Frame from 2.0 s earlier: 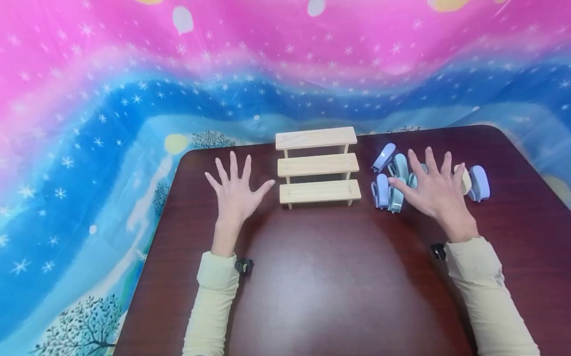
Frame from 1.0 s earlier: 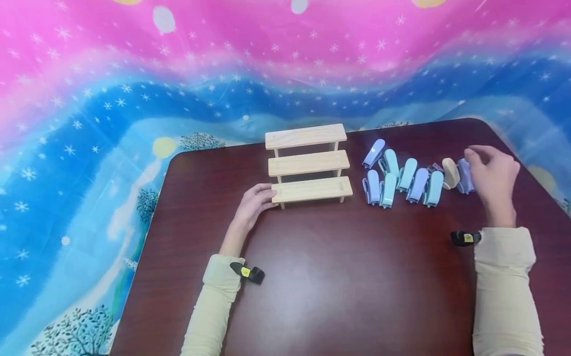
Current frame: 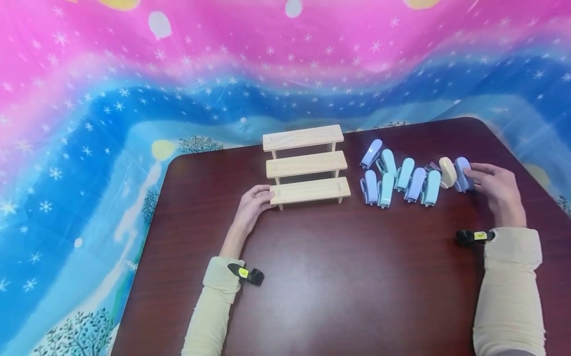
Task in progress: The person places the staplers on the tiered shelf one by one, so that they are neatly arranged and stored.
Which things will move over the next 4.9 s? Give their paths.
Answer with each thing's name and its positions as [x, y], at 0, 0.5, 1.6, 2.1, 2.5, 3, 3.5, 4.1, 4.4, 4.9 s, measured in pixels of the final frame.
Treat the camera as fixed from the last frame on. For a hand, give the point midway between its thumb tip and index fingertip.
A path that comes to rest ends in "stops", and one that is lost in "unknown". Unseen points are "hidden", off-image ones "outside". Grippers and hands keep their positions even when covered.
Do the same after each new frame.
lavender stapler: [463, 174] [463, 173] [434, 137] [399, 128] [365, 125] [339, 127] [327, 124] stops
right hand: [468, 166] [469, 168] [445, 132] [407, 120] [372, 119] [344, 120] [330, 117] [331, 115] [355, 117] [395, 133]

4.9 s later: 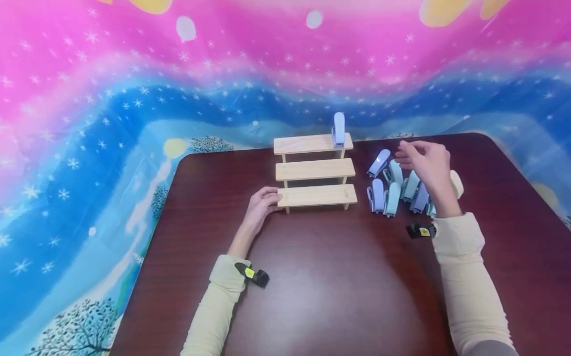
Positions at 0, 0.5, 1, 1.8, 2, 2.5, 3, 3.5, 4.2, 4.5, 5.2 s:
mint green stapler: [410, 187] [410, 187] [410, 187] [405, 179] [406, 178] [413, 167] [410, 160] [401, 140] [374, 117] [358, 116] [330, 120]
right hand: [405, 143] [426, 155] [422, 162] [410, 176] [409, 177] [423, 162] [419, 153] [408, 132] [382, 109] [365, 107] [335, 112]

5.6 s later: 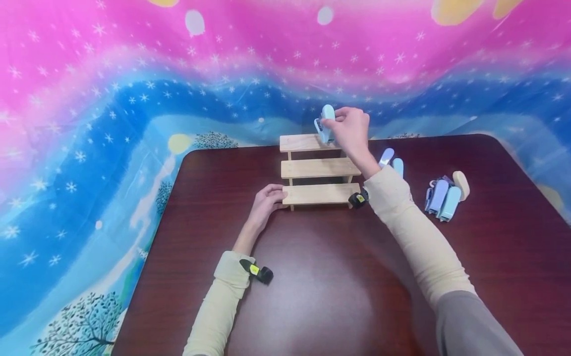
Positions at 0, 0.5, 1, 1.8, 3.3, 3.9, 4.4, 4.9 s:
right hand: [328, 117] [321, 125] [323, 121] [393, 122] [407, 160] [411, 152] [390, 168] [377, 180]

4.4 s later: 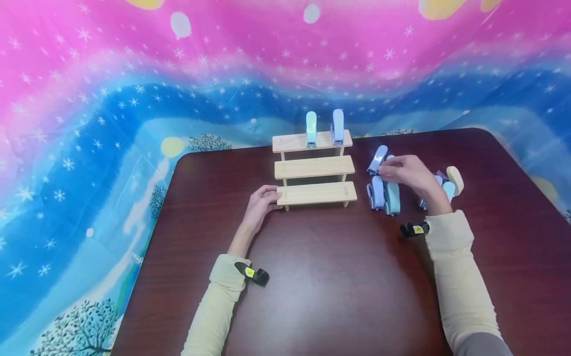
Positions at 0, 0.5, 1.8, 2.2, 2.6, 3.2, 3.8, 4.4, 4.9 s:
lavender stapler: [377, 193] [373, 192] [375, 180] [378, 161] [382, 130] [361, 108] [344, 100] [311, 110] [295, 120]
right hand: [384, 166] [371, 178] [379, 175] [384, 154] [387, 121] [367, 97] [348, 91] [315, 100] [297, 112]

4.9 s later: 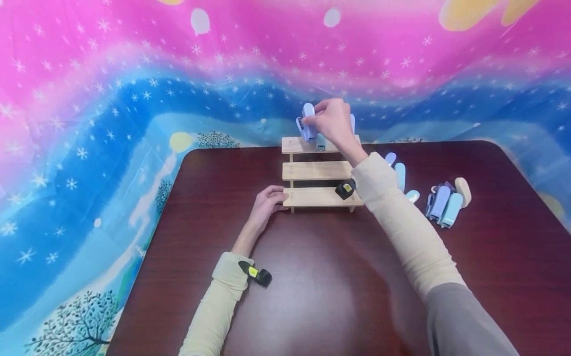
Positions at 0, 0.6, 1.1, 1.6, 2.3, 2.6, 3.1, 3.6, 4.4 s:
lavender stapler: [307, 123] [299, 132] stops
right hand: [310, 115] [300, 129] [307, 124] [356, 129] [409, 149] [414, 155] [414, 165] [411, 181] [403, 197]

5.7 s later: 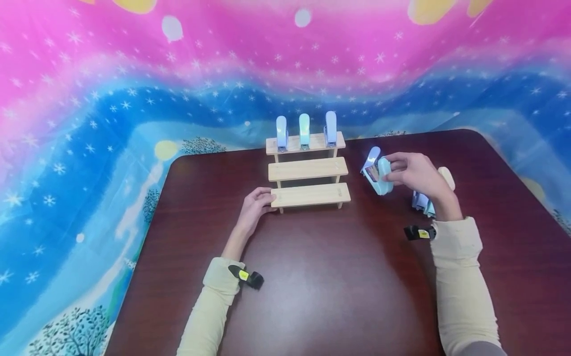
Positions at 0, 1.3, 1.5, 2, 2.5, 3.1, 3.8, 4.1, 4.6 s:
mint green stapler: [380, 176] [343, 161] stops
lavender stapler: [419, 201] [419, 201] [419, 201] [419, 201] [419, 201] [419, 201] [418, 200] [406, 197] [401, 194]
right hand: [386, 168] [347, 153] [348, 152] [354, 143] [385, 139] [420, 160] [421, 174] [410, 173] [404, 182]

